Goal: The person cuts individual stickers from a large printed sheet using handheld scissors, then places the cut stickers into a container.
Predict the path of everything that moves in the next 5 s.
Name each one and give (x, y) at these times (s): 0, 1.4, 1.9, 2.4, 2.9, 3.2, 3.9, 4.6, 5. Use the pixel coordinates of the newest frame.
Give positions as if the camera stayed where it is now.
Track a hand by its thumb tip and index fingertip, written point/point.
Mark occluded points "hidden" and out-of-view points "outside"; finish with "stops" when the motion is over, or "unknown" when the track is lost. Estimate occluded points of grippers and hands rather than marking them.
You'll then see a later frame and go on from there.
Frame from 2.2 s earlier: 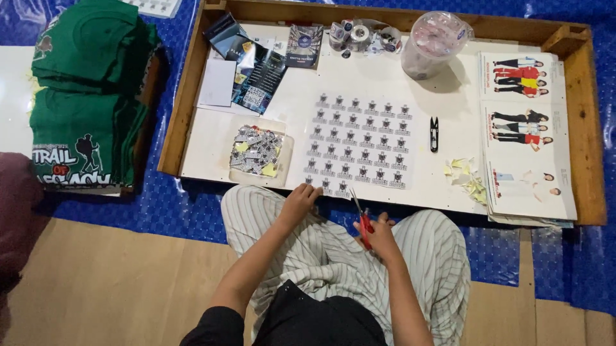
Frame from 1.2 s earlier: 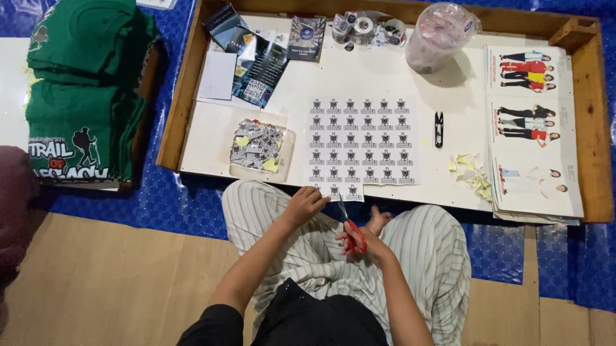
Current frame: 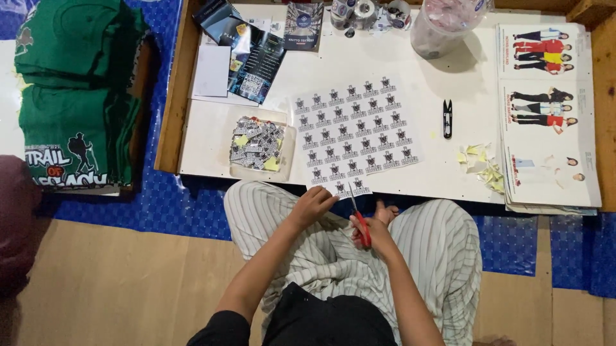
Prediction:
red-handled scissors: (359, 219) (362, 217) (361, 217) (362, 217) (361, 218) (361, 219) (369, 216) stops
large printed sticker sheet: (354, 133) (356, 130) (355, 130) (359, 133) (360, 134) (360, 134) (350, 128) (360, 147) (358, 145)
left hand: (334, 196)/(335, 199) (334, 193)/(337, 197) (334, 193)/(339, 195) (334, 196)/(340, 199) (333, 196)/(340, 199) (333, 195)/(339, 200) (332, 192)/(334, 170) (309, 183)/(315, 174) (310, 180)/(307, 173)
right hand: (350, 219)/(353, 230) (357, 212)/(355, 227) (356, 212)/(354, 229) (356, 212)/(354, 229) (355, 216)/(355, 232) (355, 216)/(356, 233) (361, 216)/(361, 228) stops

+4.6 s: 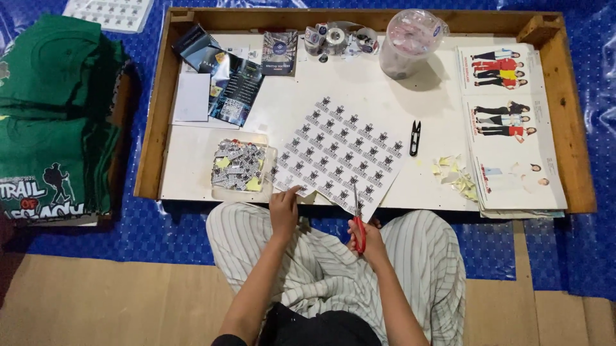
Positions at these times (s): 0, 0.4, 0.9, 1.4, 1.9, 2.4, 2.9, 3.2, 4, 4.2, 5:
red-handled scissors: (358, 222) (356, 222) (357, 222) (356, 221) (338, 228) (339, 215) (337, 215) (339, 214) (338, 209) (339, 209) (367, 209)
large printed sticker sheet: (341, 159) (339, 157) (359, 156) (326, 154) (357, 173) (359, 168) (356, 170) (357, 171) (360, 174) (361, 173) (359, 164)
left hand: (295, 195)/(300, 187) (295, 193)/(292, 187) (327, 187)/(325, 177) (290, 184)/(290, 176) (306, 192)/(301, 180) (310, 192)/(305, 188) (309, 193)/(305, 187) (309, 194)/(306, 186) (310, 196)/(308, 185) (311, 197)/(309, 185) (317, 182)/(318, 172)
right hand: (350, 222)/(349, 234) (347, 223)/(347, 234) (348, 223)/(350, 234) (348, 221)/(350, 232) (330, 227)/(336, 243) (334, 212)/(335, 227) (334, 214)/(336, 229) (334, 216)/(339, 228) (333, 212)/(340, 224) (334, 213)/(340, 223) (360, 209)/(359, 220)

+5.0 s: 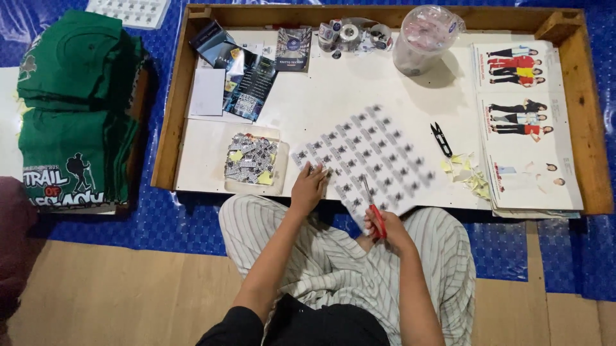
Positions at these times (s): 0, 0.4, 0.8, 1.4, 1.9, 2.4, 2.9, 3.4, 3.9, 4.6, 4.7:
red-handled scissors: (373, 210) (371, 209) (371, 208) (376, 199) (376, 201) (368, 203) (373, 201) (351, 227) stops
large printed sticker sheet: (366, 163) (360, 157) (350, 157) (355, 157) stops
small cut sticker: hidden hidden hidden (356, 198) (348, 212) (348, 204) (347, 215) (331, 199) stops
left hand: (323, 180)/(325, 171) (333, 186)/(329, 176) (335, 200)/(328, 191) (354, 204)/(355, 200) (347, 204)/(345, 203) (343, 203)/(337, 203) (356, 222)/(350, 199) (337, 206)/(331, 193) (336, 204)/(328, 192) (337, 200)/(329, 187) (337, 201)/(330, 187)
right hand: (366, 209)/(365, 220) (364, 210)/(364, 222) (364, 207)/(364, 219) (356, 206)/(363, 211) (356, 210)/(362, 205) (351, 215)/(359, 208) (355, 211)/(360, 205) (342, 231)/(345, 242) (342, 239)/(340, 243) stops

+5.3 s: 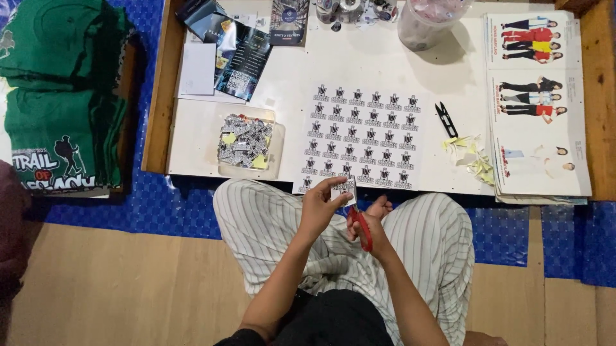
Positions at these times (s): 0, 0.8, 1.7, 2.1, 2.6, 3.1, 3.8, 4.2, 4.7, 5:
small cut sticker: (344, 191) (344, 191) (345, 195) (354, 200) (355, 200) (351, 200) (344, 199) (344, 198) (349, 200) (349, 200)
left hand: (353, 198)/(346, 180) (354, 196)/(348, 179) (349, 186)/(345, 181) (351, 190)/(344, 190) (351, 192)/(343, 193) (350, 191)/(346, 181) (344, 187)/(346, 180) (344, 187)/(347, 179) (350, 189)/(347, 183) (349, 188)/(346, 183)

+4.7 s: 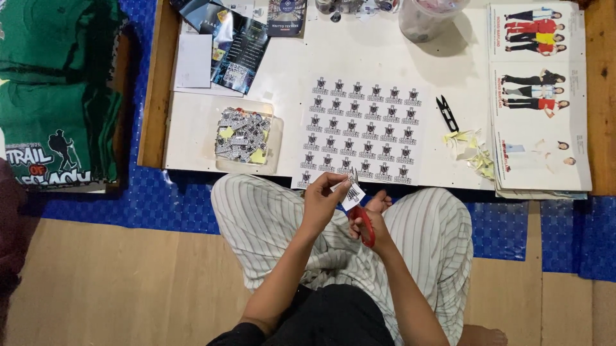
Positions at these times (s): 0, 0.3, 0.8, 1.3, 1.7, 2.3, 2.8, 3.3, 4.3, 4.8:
red-handled scissors: (357, 209) (357, 208) (358, 208) (362, 207) (365, 203) (369, 203) (373, 202) (369, 204) stops
small cut sticker: (350, 195) (350, 195) (344, 191) (340, 187) (343, 182) (349, 183) (345, 178) (350, 181) (349, 182) (344, 182)
left hand: (352, 184)/(349, 178) (351, 183)/(348, 178) (344, 180)/(348, 175) (346, 178)/(349, 173) (352, 173)/(348, 167) (357, 172)/(350, 169) (354, 173)/(349, 163) (356, 174)/(348, 168) (358, 176)/(355, 167) (355, 179)/(347, 168)
right hand: (355, 220)/(351, 225) (355, 220)/(353, 226) (354, 220)/(354, 227) (356, 220)/(359, 227) (360, 217)/(365, 227) (362, 217)/(366, 228) (365, 215)/(374, 226) (362, 215)/(368, 227) stops

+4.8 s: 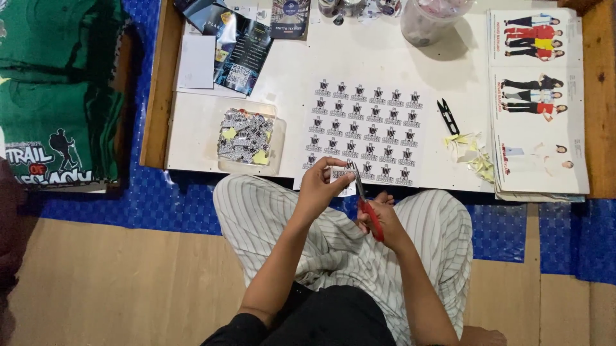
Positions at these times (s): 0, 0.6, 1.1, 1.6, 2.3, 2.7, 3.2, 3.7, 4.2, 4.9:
right hand: (354, 215)/(363, 224) (358, 217)/(367, 227) (356, 213)/(352, 217) (357, 214)/(353, 218) (357, 216)/(363, 226) (357, 214)/(354, 220) (358, 213)/(353, 219) (357, 216)/(363, 226) stops

